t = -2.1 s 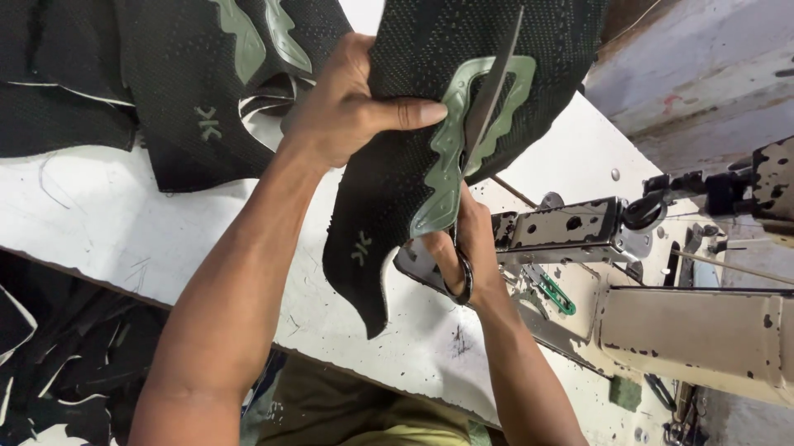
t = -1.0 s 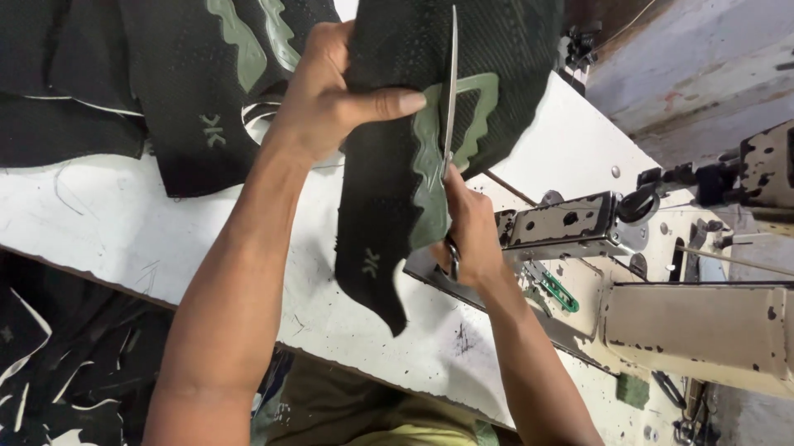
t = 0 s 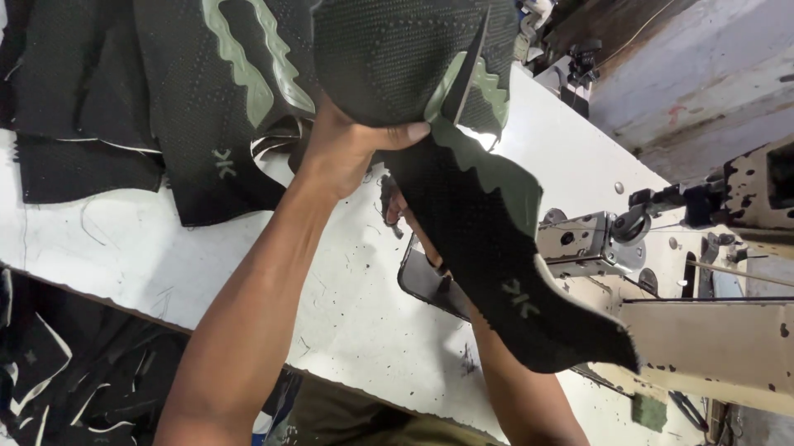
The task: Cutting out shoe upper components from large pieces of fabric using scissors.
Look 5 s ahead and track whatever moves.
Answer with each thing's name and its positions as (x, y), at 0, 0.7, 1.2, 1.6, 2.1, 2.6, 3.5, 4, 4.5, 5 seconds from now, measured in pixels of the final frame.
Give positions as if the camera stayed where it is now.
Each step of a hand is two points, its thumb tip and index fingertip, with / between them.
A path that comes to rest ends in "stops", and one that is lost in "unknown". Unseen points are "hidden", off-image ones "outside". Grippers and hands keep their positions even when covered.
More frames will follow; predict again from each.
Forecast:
large metal scissors with black handles: (455, 105) (456, 120) (470, 125) (460, 157) (469, 159) (448, 161) (415, 132) (425, 227) (433, 258) (417, 119)
black knit shoe upper with green trim: (453, 142) (463, 152) (475, 165) (470, 188) (481, 192) (482, 181) (447, 130) (455, 82) (427, 104) (422, 111)
left hand: (424, 135)/(409, 61) (393, 108)/(378, 59) (409, 118)/(386, 63) (407, 131)/(405, 86) (419, 138)/(421, 111) (400, 138)/(395, 103) (383, 119)/(382, 73) (409, 100)/(398, 55) (403, 133)/(396, 122) (399, 106)/(393, 82)
right hand: (406, 197)/(405, 180) (426, 207)/(417, 219) (422, 218)/(421, 232) (436, 252)/(440, 263) (425, 235)/(421, 243) (422, 245)/(426, 253) (408, 228)/(410, 210) (392, 192)/(389, 197) (412, 217)/(408, 211) (410, 234)/(407, 236)

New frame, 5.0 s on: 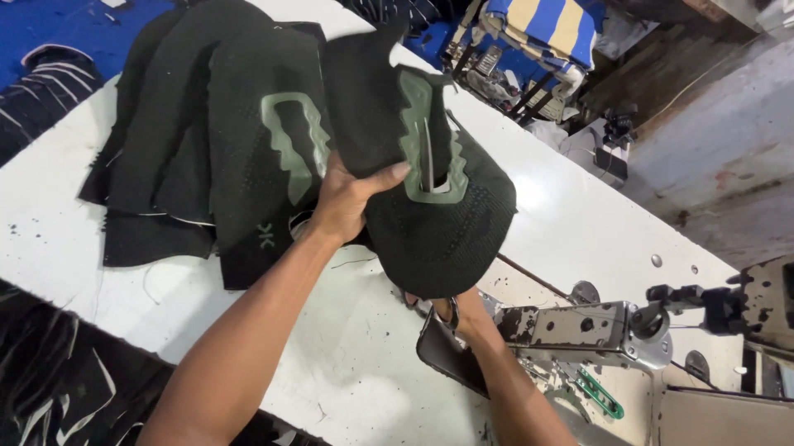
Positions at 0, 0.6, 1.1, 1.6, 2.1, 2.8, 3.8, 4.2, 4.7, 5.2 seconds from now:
large metal scissors with black handles: (431, 176) (449, 187) (457, 196) (446, 192) (453, 196) (462, 196) (458, 199) (433, 178) (511, 352) (505, 313)
black knit shoe upper with green trim: (422, 173) (421, 171) (424, 178) (420, 176) (416, 184) (417, 183) (425, 185) (399, 176) (388, 173) (413, 197)
left hand: (401, 170)/(397, 149) (412, 176)/(410, 162) (412, 179)/(408, 159) (403, 175)/(398, 154) (405, 179)/(401, 157) (398, 168)/(396, 144) (403, 173)/(402, 150) (374, 151)/(374, 127) (365, 134)/(382, 114) (414, 180)/(429, 138)
right hand: (422, 283)/(420, 285) (442, 293)/(441, 292) (445, 301)/(444, 292) (437, 283)/(437, 265) (430, 283)/(429, 258) (447, 331)/(446, 312) (435, 292)/(434, 275) (434, 292)/(432, 277) (499, 406)/(497, 384) (499, 363)/(481, 340)

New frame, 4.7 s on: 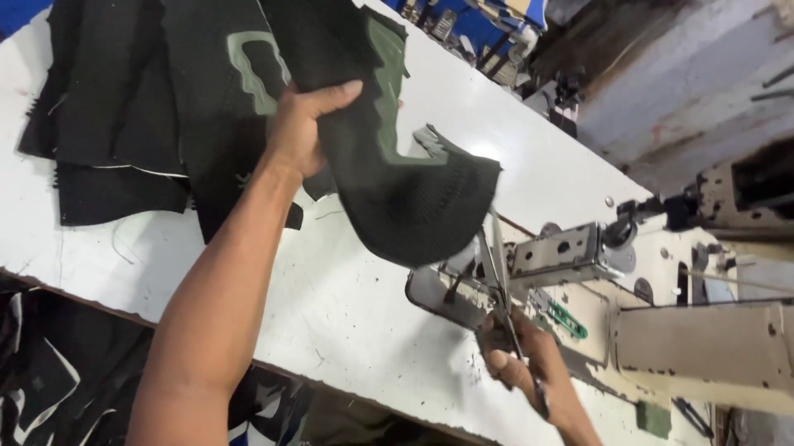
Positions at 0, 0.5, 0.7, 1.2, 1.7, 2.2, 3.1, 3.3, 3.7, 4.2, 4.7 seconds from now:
large metal scissors with black handles: (502, 304) (500, 265) (489, 241) (482, 234) (480, 232) (476, 232) (462, 245) (474, 254) (490, 245) (494, 239) (482, 219)
black knit shoe upper with green trim: (378, 136) (405, 160) (411, 171) (414, 177) (411, 179) (410, 178) (418, 136) (465, 95) hidden hidden hidden
black knit shoe upper with green trim: (236, 93) (236, 93) (236, 93) (236, 93) (236, 93) (236, 93) (236, 93) (236, 93) (284, 112) (407, 118) (460, 163)
left hand: (355, 95)/(369, 74) (406, 141)/(417, 99) (411, 156)/(422, 120) (413, 164)/(427, 127) (410, 165)/(425, 135) (406, 165)/(424, 128) (404, 121)/(396, 95) (460, 55)/(423, 28) (239, 72)/(138, 38) (353, 68)/outside (424, 171)/(426, 139)
right hand: (497, 352)/(490, 335) (500, 308)/(477, 293) (487, 281)/(470, 266) (475, 270)/(464, 261) (473, 269)/(462, 265) (457, 264)/(459, 267) (443, 275)/(432, 267) (457, 273)/(443, 271) (473, 265)/(456, 271) (478, 258)/(462, 260) (467, 251)/(445, 258)

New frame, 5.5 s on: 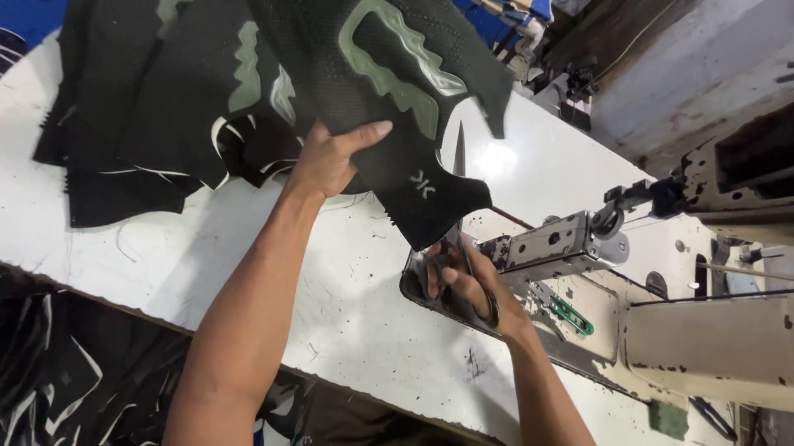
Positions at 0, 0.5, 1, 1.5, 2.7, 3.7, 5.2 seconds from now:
large metal scissors with black handles: (455, 235) (459, 249) (461, 153) (457, 194) (466, 216) (465, 218) (456, 202)
black knit shoe upper with green trim: (391, 87) (405, 101) (409, 99) (397, 102) (424, 144) (423, 151) (417, 149)
left hand: (383, 128)/(383, 101) (399, 131)/(384, 116) (404, 135)/(409, 122) (383, 134)/(390, 118) (408, 159)/(408, 104) (403, 165)/(409, 105) (405, 166)/(419, 118)
right hand: (445, 276)/(432, 256) (447, 245)/(437, 251) (433, 229)/(428, 244) (448, 251)/(441, 253) (456, 261)/(452, 252) (458, 270)/(454, 258) (433, 246)/(440, 239)

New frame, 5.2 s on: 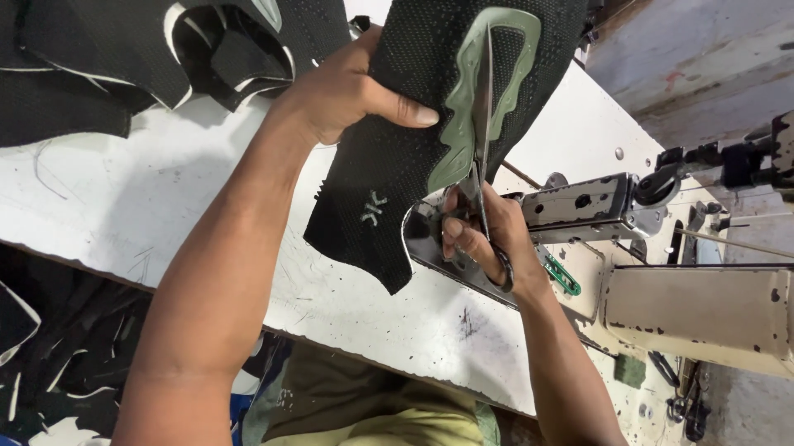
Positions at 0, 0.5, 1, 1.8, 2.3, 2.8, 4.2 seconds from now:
large metal scissors with black handles: (478, 173) (466, 159) (464, 153) (456, 157) (456, 152) (443, 155) (453, 116)
black knit shoe upper with green trim: (447, 105) (432, 96) (445, 73) (432, 98) (433, 100) (426, 94) (423, 87)
left hand: (424, 124)/(445, 64) (419, 101)/(422, 76) (423, 91)/(426, 47) (424, 103)/(416, 73) (426, 101)/(420, 58) (416, 83)/(413, 56) (420, 74)/(414, 60)
right hand: (449, 223)/(450, 213) (430, 212)/(425, 200) (428, 197)/(423, 195) (434, 208)/(418, 193) (425, 203)/(421, 178) (419, 205)/(416, 174) (414, 169)/(418, 122)

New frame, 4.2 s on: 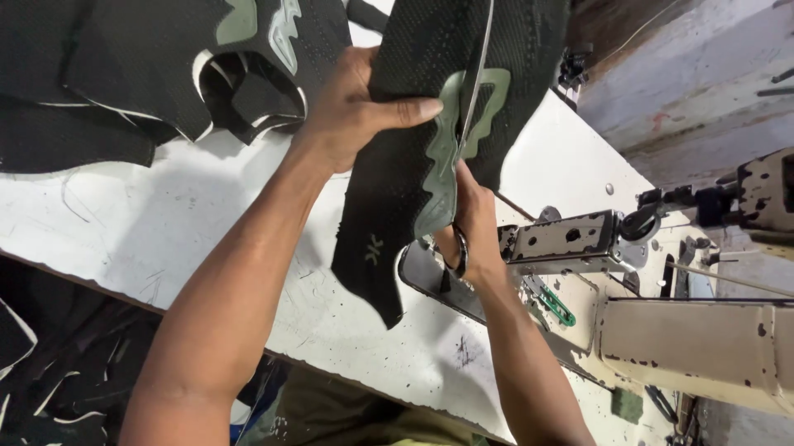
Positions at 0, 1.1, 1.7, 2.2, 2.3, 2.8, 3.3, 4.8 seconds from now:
large metal scissors with black handles: (462, 149) (431, 85) (451, 74) (458, 86) (456, 87) (421, 86) (431, 115) (417, 87)
black knit shoe upper with green trim: (437, 124) (436, 109) (462, 105) (475, 117) (476, 116) (477, 112) (475, 137) (417, 91)
left hand: (434, 113)/(428, 100) (394, 90)/(388, 46) (402, 81)/(355, 21) (390, 86)/(389, 38) (389, 86)/(391, 44) (353, 79)/(345, 30) (386, 113)/(397, 64) (389, 79)/(382, 60)
right hand: (425, 196)/(429, 153) (380, 176)/(373, 182) (404, 182)/(395, 179) (405, 176)/(401, 188) (405, 176)/(398, 186) (412, 187)/(410, 196) (390, 197)/(387, 206) (381, 197)/(379, 198)

